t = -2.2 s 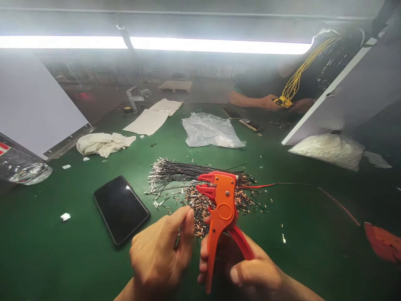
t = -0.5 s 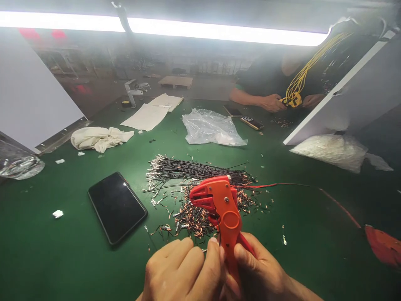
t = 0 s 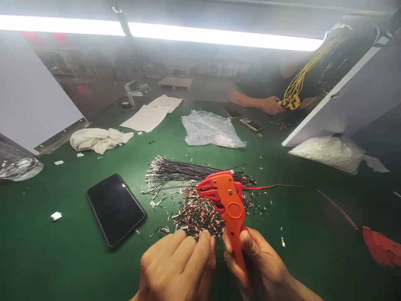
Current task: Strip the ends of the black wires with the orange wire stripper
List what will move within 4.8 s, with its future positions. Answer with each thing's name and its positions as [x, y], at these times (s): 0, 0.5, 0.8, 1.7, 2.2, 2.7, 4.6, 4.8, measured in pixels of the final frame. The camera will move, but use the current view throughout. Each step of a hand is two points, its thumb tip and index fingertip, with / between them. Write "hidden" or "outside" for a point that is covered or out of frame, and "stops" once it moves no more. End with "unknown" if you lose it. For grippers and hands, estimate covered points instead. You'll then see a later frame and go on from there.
orange wire stripper: [234, 212] [240, 213] [239, 223] [243, 232] [244, 230] [242, 225] [242, 231] [242, 232]
black wire with metal terminal: [147, 243] [185, 213] [185, 210] [187, 225] [189, 221] [190, 209] [158, 218] [158, 219]
left hand: [205, 242]/[210, 239] [185, 222]/[192, 217] [181, 215]/[187, 214] [191, 220]/[186, 242] [188, 215]/[187, 236] [187, 213]/[195, 217] [176, 215]/[190, 215] [175, 215]/[189, 217]
right hand: [241, 230]/[226, 251] [250, 249]/[220, 248] [254, 265]/[221, 263] [253, 288]/[221, 272] [247, 276]/[229, 278] [248, 252]/[231, 259] [257, 247]/[237, 281] [254, 254]/[235, 277]

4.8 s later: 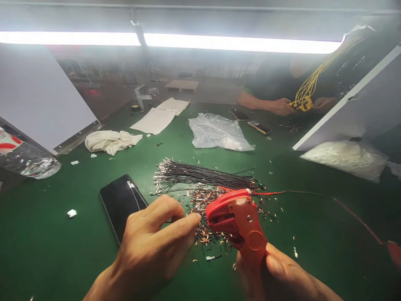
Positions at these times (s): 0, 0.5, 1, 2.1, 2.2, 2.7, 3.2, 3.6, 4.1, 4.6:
orange wire stripper: [253, 239] [255, 240] [252, 236] [256, 208] [250, 211] [250, 215] [248, 202] [273, 194] [250, 217] [244, 210]
black wire with metal terminal: [169, 222] [168, 220] [200, 215] [164, 248] [164, 245] [176, 252] [176, 260] [166, 232] [159, 230] [175, 262]
left hand: [186, 219]/[200, 222] [188, 218]/[199, 219] [193, 218]/[200, 219] [225, 250]/[228, 246] [228, 254]/[230, 249] [233, 265]/[239, 263] [230, 264]/[238, 262] [210, 242]/[221, 232] [205, 229]/[212, 220] [237, 275]/[250, 279]
right hand: [267, 264]/[246, 286] [267, 261]/[252, 289] [270, 260]/[241, 278] [242, 245]/[240, 237] [240, 250]/[239, 245] [247, 251]/[242, 236] [251, 229]/[246, 217] [255, 219]/[252, 212] [267, 292]/[232, 252] [258, 289]/[223, 230]

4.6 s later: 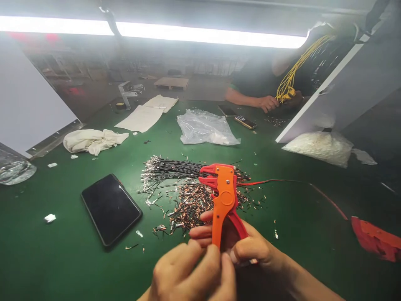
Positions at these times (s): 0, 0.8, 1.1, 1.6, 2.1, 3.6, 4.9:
orange wire stripper: [226, 199] [226, 198] [234, 198] [229, 213] [220, 219] [220, 215] [239, 205]
black wire with metal terminal: [157, 253] [174, 250] [177, 249] [196, 217] [121, 240] [137, 248] [180, 200]
left hand: [216, 259]/[228, 261] [219, 255]/[217, 279] [219, 260]/[215, 289] [188, 220]/[194, 215] [186, 222]/[190, 225] [194, 222]/[201, 226] [176, 210]/[181, 206]
right hand: [237, 269]/[206, 219] [236, 269]/[205, 221] [244, 270]/[212, 224] [230, 280]/[208, 250] [220, 278]/[199, 256] [220, 246]/[214, 264] [249, 261]/[226, 241]

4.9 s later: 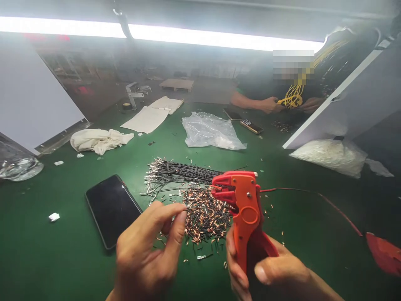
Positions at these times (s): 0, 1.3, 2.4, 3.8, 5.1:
orange wire stripper: [248, 215] [248, 233] [242, 232] [244, 236] [249, 200]
black wire with metal terminal: [187, 208] [193, 212] [194, 212] [117, 224] [214, 235]
left hand: [182, 218]/[188, 214] [187, 220]/[194, 218] [187, 218]/[196, 219] [179, 215]/[188, 214] [203, 241]/[213, 238]
right hand: [259, 279]/[234, 253] [257, 283]/[240, 281] [260, 267]/[231, 279] [255, 255]/[239, 287] [244, 234]/[230, 221]

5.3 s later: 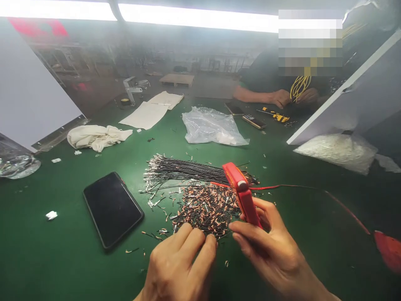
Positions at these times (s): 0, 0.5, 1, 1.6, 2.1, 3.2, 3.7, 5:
orange wire stripper: [246, 201] [237, 200] [247, 187] [228, 211] [254, 201] [240, 215] [238, 213] [236, 227]
black wire with metal terminal: [219, 237] [224, 242] [226, 255] [222, 243] [189, 210] [184, 212] [224, 247] [208, 225]
left hand: [205, 246]/[214, 241] [216, 255]/[222, 264] [214, 260]/[224, 270] [209, 251]/[218, 241] [179, 221]/[189, 215] [178, 221]/[185, 216] [228, 269]/[225, 238] [195, 237]/[211, 225]
right hand: [241, 236]/[230, 232] [240, 231]/[230, 231] [243, 215]/[237, 214] [235, 238]/[222, 238] [269, 239]/[252, 187] [242, 252]/[228, 233] [230, 247]/[223, 204] [262, 298]/[216, 253]

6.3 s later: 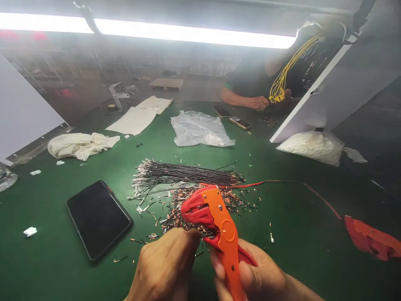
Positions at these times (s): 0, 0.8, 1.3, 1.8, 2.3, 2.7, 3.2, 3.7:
orange wire stripper: [227, 231] [220, 224] [217, 226] [219, 236] [221, 239] [224, 228] [225, 232] [222, 252]
black wire with metal terminal: [203, 235] [196, 230] [198, 233] hidden hidden hidden [203, 232] [194, 256]
left hand: [193, 246]/[203, 237] [181, 243]/[199, 230] [187, 245]/[201, 239] [194, 247]/[200, 252] [193, 245]/[202, 227] [190, 239]/[204, 237] [193, 244]/[201, 244] [182, 233]/[190, 241]
right hand: [243, 265]/[220, 272] [232, 236]/[217, 275] [237, 263]/[211, 275] outside/[194, 271] [210, 296]/[199, 271] [239, 261]/[215, 277] [235, 260]/[226, 292] outside

